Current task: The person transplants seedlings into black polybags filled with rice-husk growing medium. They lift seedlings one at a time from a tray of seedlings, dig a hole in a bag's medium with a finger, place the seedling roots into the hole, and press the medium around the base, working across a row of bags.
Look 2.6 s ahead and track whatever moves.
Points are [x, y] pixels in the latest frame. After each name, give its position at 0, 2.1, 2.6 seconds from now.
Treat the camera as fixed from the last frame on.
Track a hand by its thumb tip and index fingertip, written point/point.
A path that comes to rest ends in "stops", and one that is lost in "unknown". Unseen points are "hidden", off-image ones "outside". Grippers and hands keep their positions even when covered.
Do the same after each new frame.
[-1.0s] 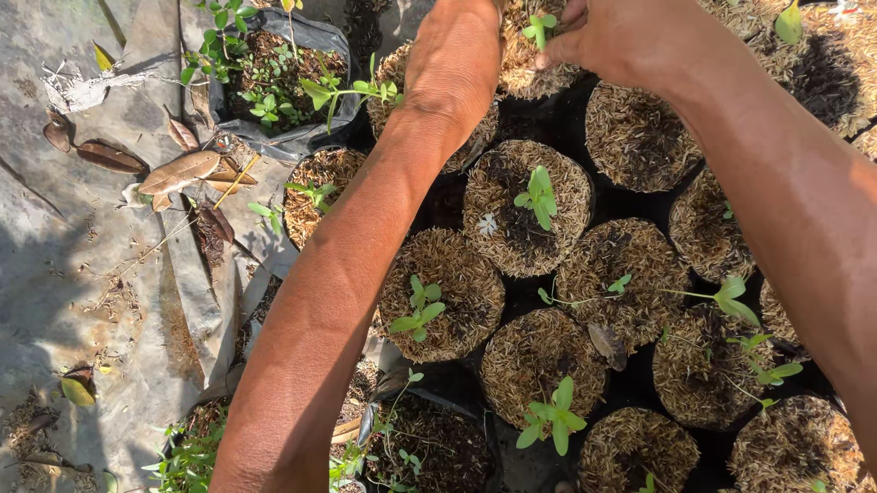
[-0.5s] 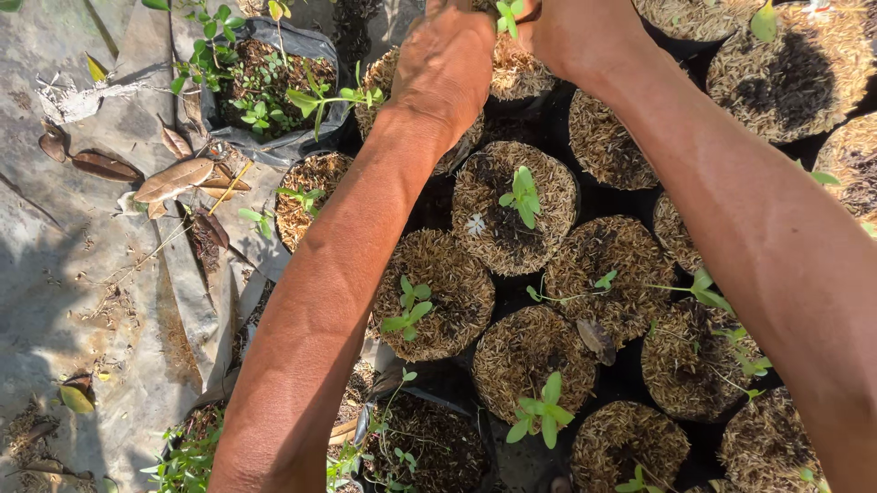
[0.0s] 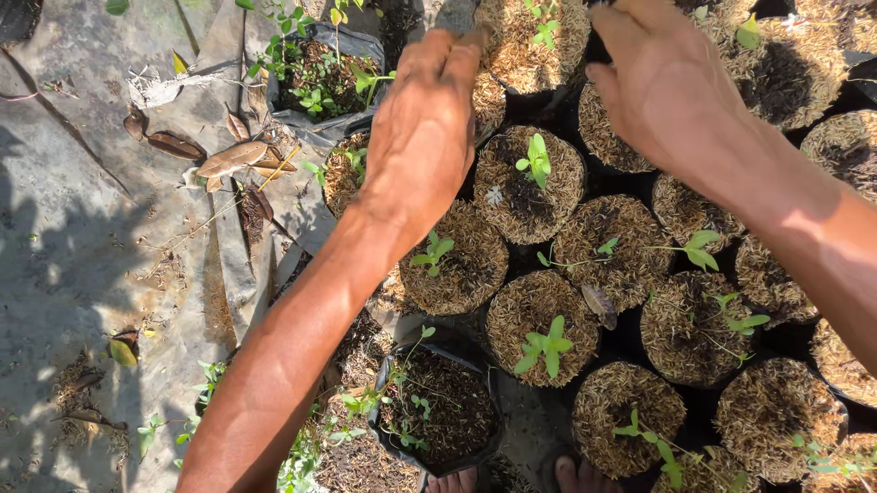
left hand: [447, 107]/[484, 34] [343, 363]/[354, 346] [291, 454]/[315, 427]
right hand: [593, 88]/[585, 36] outside outside

